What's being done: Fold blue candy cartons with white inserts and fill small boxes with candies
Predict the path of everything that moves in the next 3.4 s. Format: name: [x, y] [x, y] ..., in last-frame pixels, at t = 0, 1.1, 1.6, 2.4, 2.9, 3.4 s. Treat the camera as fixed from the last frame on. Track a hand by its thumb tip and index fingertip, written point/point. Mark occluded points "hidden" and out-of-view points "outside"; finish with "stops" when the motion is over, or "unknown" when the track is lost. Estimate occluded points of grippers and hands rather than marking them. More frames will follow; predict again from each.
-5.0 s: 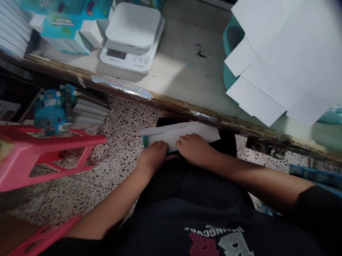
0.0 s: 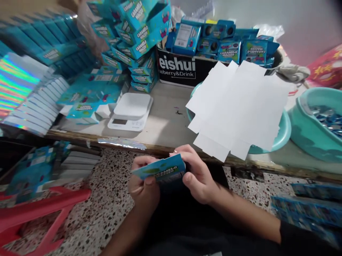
blue candy carton with white interior: [162, 173] [161, 181] [163, 168] [170, 167] [177, 199] [165, 190]
left hand: [149, 180]/[161, 162] [174, 181]/[182, 178] [155, 165]/[159, 171] [167, 162]/[168, 148] [176, 222]/[174, 193] unknown
right hand: [185, 179]/[172, 160] [184, 174]/[161, 163] [180, 172]/[183, 143] [175, 176]/[179, 142] [181, 222]/[187, 200] [168, 215]/[176, 193]

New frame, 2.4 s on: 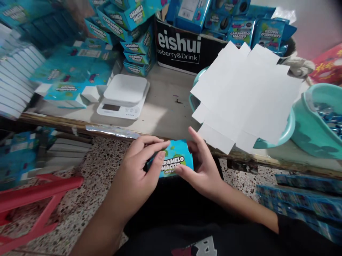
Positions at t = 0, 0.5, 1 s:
blue candy carton with white interior: [171, 160] [177, 193] [166, 185]
left hand: [167, 154]/[168, 139] [176, 216]/[175, 187] unknown
right hand: [176, 170]/[181, 133] [183, 217]/[188, 195] [171, 214]/[178, 188]

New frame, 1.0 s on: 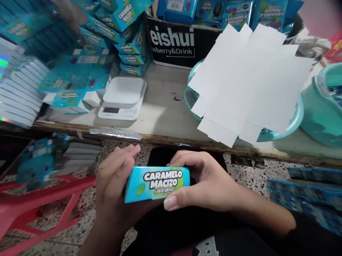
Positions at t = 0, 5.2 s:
blue candy carton with white interior: [158, 183] outside
blue candy carton with white interior: [249, 82] outside

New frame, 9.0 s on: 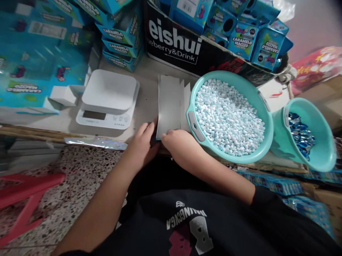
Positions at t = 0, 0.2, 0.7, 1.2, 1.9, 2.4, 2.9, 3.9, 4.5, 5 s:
blue candy carton with white interior: [172, 109] [174, 108] [142, 108] [144, 110] [150, 110] [160, 110] [155, 111] [151, 114] [157, 114] [153, 114]
left hand: [158, 140]/[160, 118] [157, 136]/[159, 121] [119, 119]/[148, 125] [131, 122]/[143, 119] [136, 123]/[148, 122] [141, 126]/[156, 124] [140, 130]/[159, 130] [138, 130]/[150, 136] [141, 128]/[159, 131] [133, 124]/[150, 127]
right hand: [166, 143]/[166, 146] [167, 138]/[162, 140] [143, 144]/[138, 143] [154, 146]/[144, 141] [151, 147]/[147, 144] [147, 155]/[139, 152] [149, 153]/[143, 156] [155, 156]/[150, 155] [157, 156]/[149, 159] [152, 151]/[146, 157]

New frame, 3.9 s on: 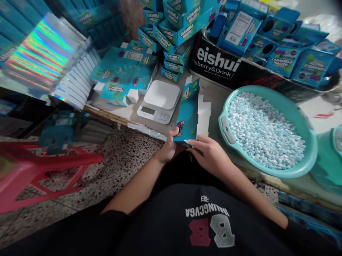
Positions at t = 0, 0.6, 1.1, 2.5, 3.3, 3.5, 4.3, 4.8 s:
blue candy carton with white interior: [191, 114] [195, 114] [192, 114] [182, 127] [179, 127] [179, 128] [180, 130] [180, 131]
left hand: [178, 125]/[186, 131] [182, 123]/[193, 129] [176, 119]/[186, 124] [161, 136]/[161, 131] [170, 144]/[174, 138] [171, 150]/[175, 140] [178, 156]/[178, 150] [175, 151]/[174, 150]
right hand: [189, 147]/[184, 146] [189, 148]/[183, 149] [186, 144]/[181, 147] [164, 140]/[166, 134] [186, 143]/[184, 130] [188, 144]/[185, 138] [177, 149]/[189, 145] [180, 151]/[189, 146]

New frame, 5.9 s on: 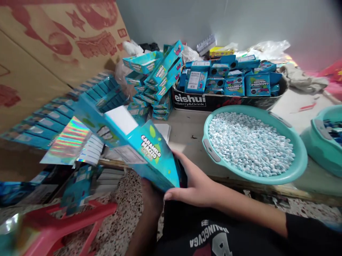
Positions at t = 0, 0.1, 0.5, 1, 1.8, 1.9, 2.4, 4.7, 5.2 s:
blue candy carton with white interior: [134, 146] [150, 146] [174, 160] [172, 160] [174, 165] [174, 167] [173, 171] [249, 207] [249, 223]
left hand: [164, 171]/[160, 158] [161, 169]/[152, 155] [173, 175]/[179, 158] [172, 173]/[181, 166] [186, 180]/[179, 176] [184, 179]/[179, 178] [181, 182]/[176, 181] [242, 193]/[230, 170] [252, 230]/[236, 204]
right hand: [164, 195]/[171, 148] [169, 182]/[177, 144] [186, 167]/[180, 158] [188, 168]/[188, 169] [188, 180]/[189, 177] [189, 179]/[190, 177] [189, 179]/[190, 179] [259, 232]/[258, 224] [262, 247]/[260, 217]

